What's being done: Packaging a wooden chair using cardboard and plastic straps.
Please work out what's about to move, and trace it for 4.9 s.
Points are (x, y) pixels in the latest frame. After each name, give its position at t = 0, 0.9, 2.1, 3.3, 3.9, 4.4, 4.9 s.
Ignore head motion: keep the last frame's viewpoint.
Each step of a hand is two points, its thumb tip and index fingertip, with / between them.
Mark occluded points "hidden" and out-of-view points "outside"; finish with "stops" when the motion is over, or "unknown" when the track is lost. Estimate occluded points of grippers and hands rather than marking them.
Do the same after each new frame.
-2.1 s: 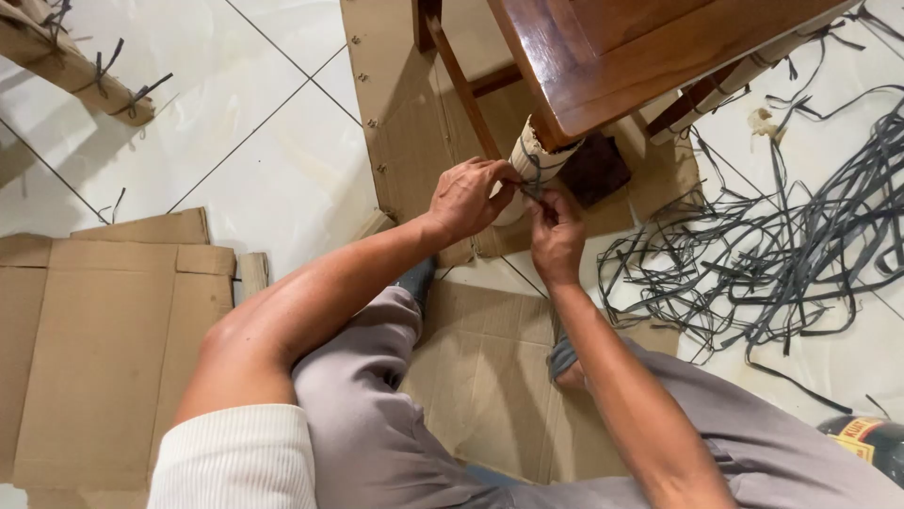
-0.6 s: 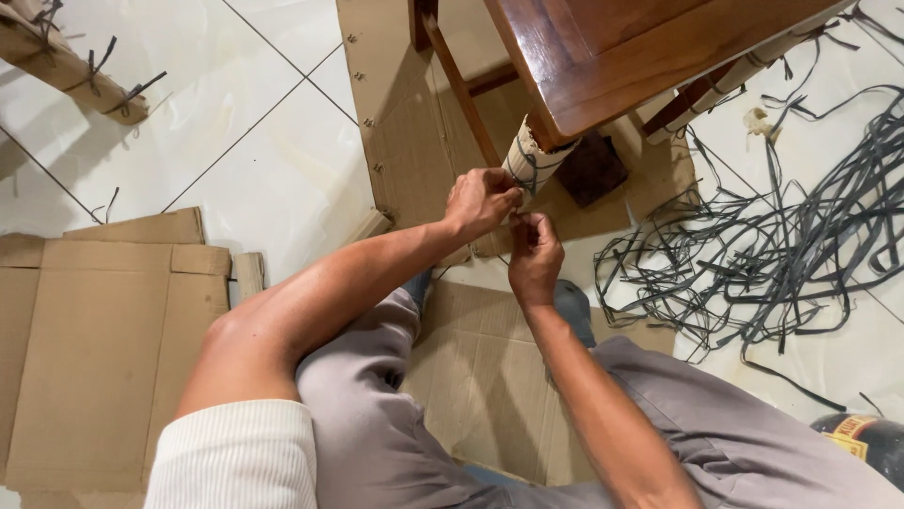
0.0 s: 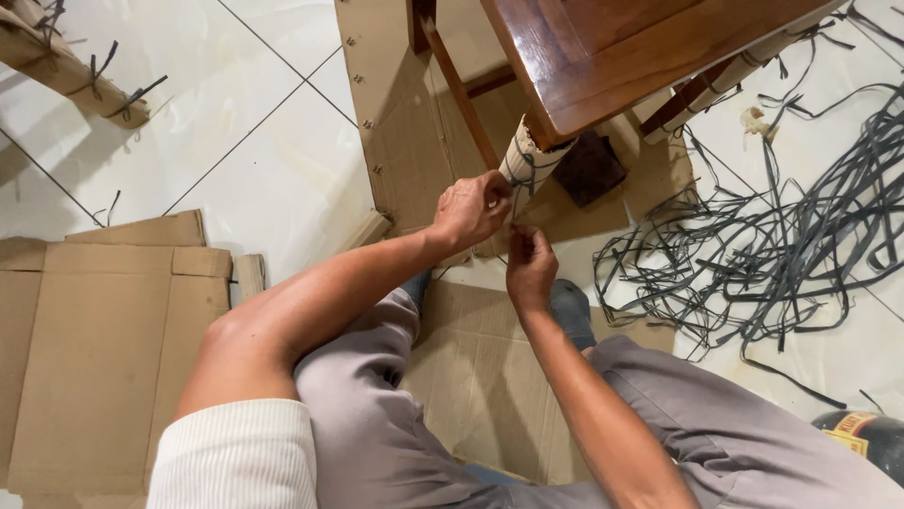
black plastic strap: (517, 188) (522, 187) (536, 179) stops
thin bent plastic strap: hidden hidden hidden hidden (607, 277) (549, 271) (579, 242)
left hand: (508, 200)/(506, 189) (516, 193)/(509, 185) (415, 256)/(410, 253) (534, 314)/(529, 309) (532, 321)/(529, 313) (559, 282)/(556, 276) (556, 294)/(554, 282)
right hand: (514, 234)/(516, 229) (506, 247)/(508, 246) (504, 283)/(509, 286) (593, 312)/(598, 308) (608, 306)/(610, 293) (572, 305)/(570, 291) (612, 315)/(613, 309)

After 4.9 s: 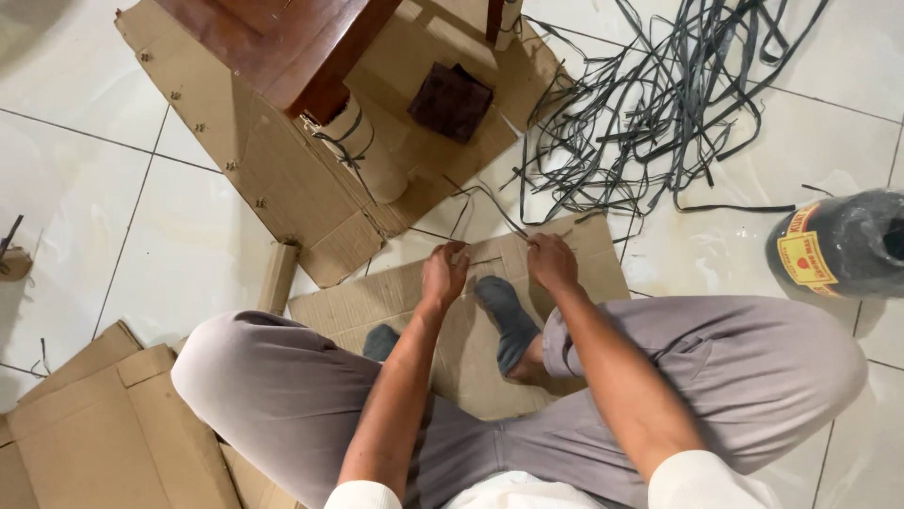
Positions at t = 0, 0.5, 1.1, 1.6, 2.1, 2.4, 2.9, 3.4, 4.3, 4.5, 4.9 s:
thin bent plastic strap: (482, 189) (487, 184) (503, 208) (509, 186) (509, 186) hidden hidden hidden hidden hidden hidden
black plastic strap: hidden hidden hidden hidden (547, 123) (548, 128) (503, 155) (453, 221) (416, 131) (409, 155) (343, 168)
left hand: (466, 254)/(462, 243) (472, 277)/(461, 251) (493, 273)/(498, 251) (512, 298)/(509, 270) (522, 298)/(527, 272) (514, 299)/(521, 279) (457, 219)/(459, 213) (431, 230)/(438, 231) (285, 182)/(277, 157) (315, 167)/(298, 121) (310, 171)/(314, 162)
right hand: (531, 246)/(531, 240) (528, 252)/(536, 243) (500, 232)/(492, 233) (561, 210)/(574, 203) (532, 146)/(538, 134) (533, 147)/(543, 137) (486, 186)/(486, 170) (444, 253)/(443, 244) (382, 118)/(387, 115) (387, 121)/(390, 112) (395, 134)/(389, 103)

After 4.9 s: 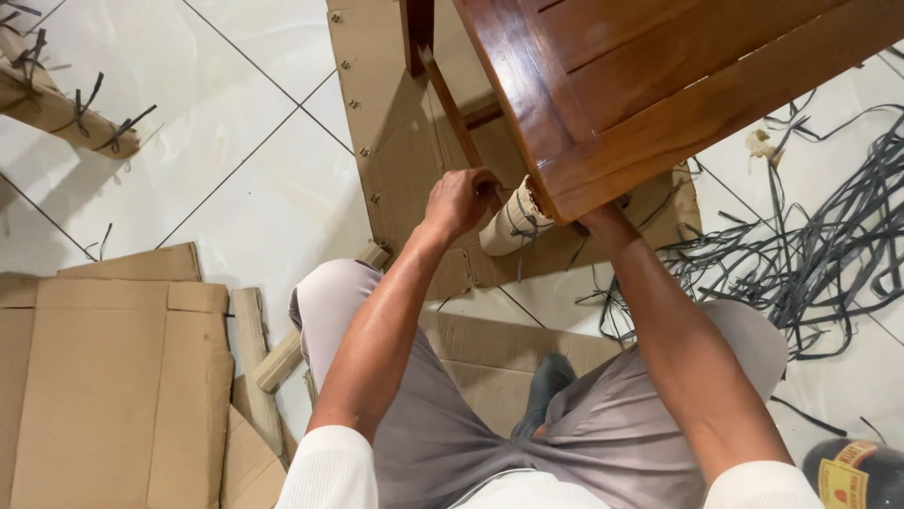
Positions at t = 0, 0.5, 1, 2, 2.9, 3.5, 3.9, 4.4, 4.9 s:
black plastic strap: (506, 194) (551, 227) (500, 256) (516, 262) (507, 254) (508, 245) (509, 241) (509, 237) (506, 246)
left hand: (492, 189)/(498, 183) (485, 235)/(484, 233) (498, 257)/(495, 252) (513, 252)/(511, 253) (501, 257)/(498, 251) (482, 223)/(497, 227) (500, 232)/(503, 233) (500, 244)/(505, 229) (492, 246)/(487, 244)
right hand: (556, 183)/(564, 153) (550, 221)/(549, 224) (540, 254)/(539, 261) (524, 277)/(525, 268) (516, 252)/(515, 240) stops

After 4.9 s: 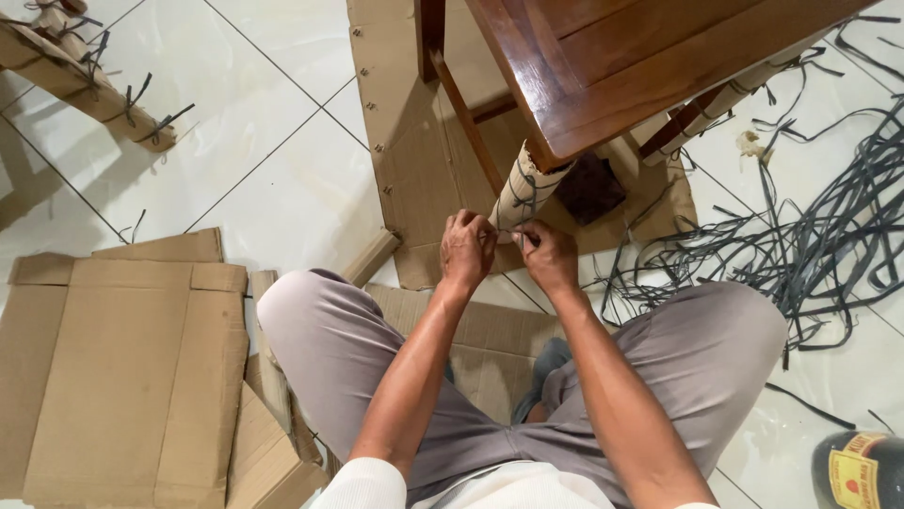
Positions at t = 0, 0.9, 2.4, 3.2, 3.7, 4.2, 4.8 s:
left hand: (494, 232)/(489, 231) (484, 226)/(487, 220) (485, 228)/(497, 222) (499, 242)/(502, 236) (484, 208)/(494, 221) (503, 221)/(503, 233) (503, 221)/(503, 229)
right hand: (514, 233)/(518, 230) (532, 238)/(530, 231) (539, 238)/(534, 229) (514, 237)/(507, 229) (511, 233)/(515, 228) (509, 239)/(511, 233) (513, 231)/(518, 227)

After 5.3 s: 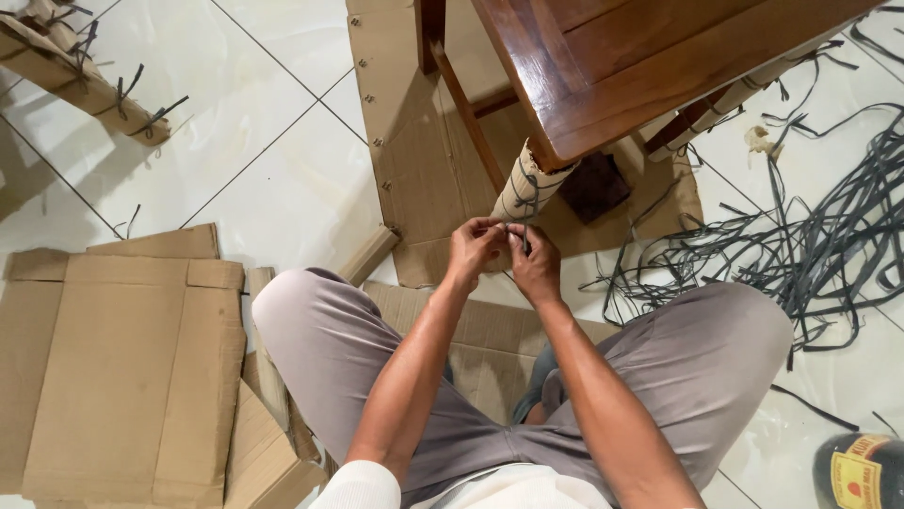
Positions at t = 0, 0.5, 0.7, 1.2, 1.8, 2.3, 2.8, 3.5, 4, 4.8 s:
black plastic strap: hidden hidden hidden hidden hidden (624, 264) (624, 264) (640, 254) (625, 271) (547, 276)
left hand: (498, 223)/(499, 223) (501, 220)/(501, 224) (496, 214)/(499, 220) (492, 205)/(497, 211) (508, 214)/(505, 215) (494, 215)/(495, 218) (556, 285)/(553, 275) (559, 299)/(557, 290) (554, 298)/(552, 289) (546, 261)/(542, 262)
right hand: (511, 234)/(511, 228) (511, 238)/(515, 230) (516, 238)/(522, 235) (524, 247)/(527, 244) (510, 251)/(514, 251) (522, 265)/(525, 265) (569, 294)/(569, 292) (629, 272)/(642, 262) (642, 265)/(645, 256) (555, 293)/(552, 284)

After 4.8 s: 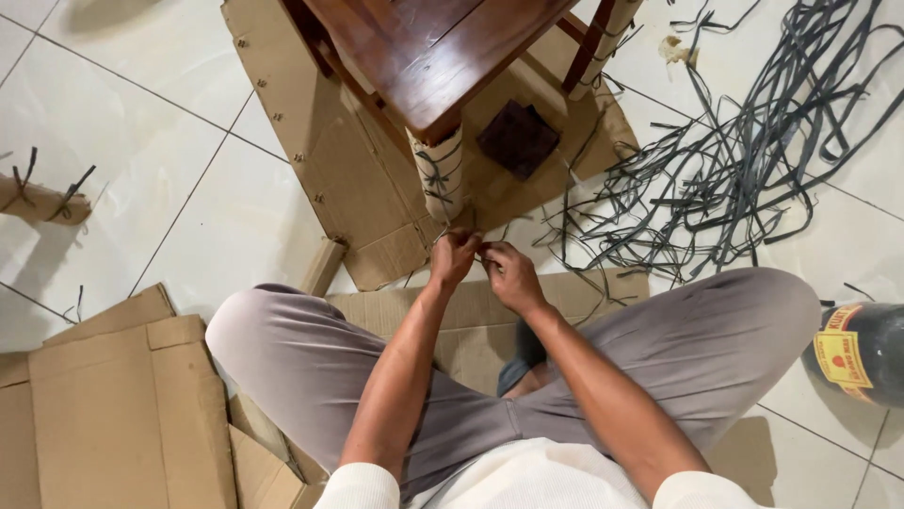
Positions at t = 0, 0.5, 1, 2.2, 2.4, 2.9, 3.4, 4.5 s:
black plastic strap: (482, 246) (472, 252) (464, 229) (415, 181) (412, 184) (423, 205) (437, 221) (454, 251)
left hand: (476, 232)/(476, 234) (453, 233)/(451, 237) (410, 210)/(407, 208) (415, 185)/(417, 174) (410, 182)/(412, 182) (412, 202)/(410, 203) (430, 223)/(430, 226) (448, 236)/(452, 240)
right hand: (488, 260)/(483, 252) (487, 256)/(493, 259) (513, 210)/(512, 211) (434, 151)/(433, 137) (440, 153)/(438, 138) (469, 177)/(469, 186) (480, 212)/(479, 214) (451, 268)/(451, 273)

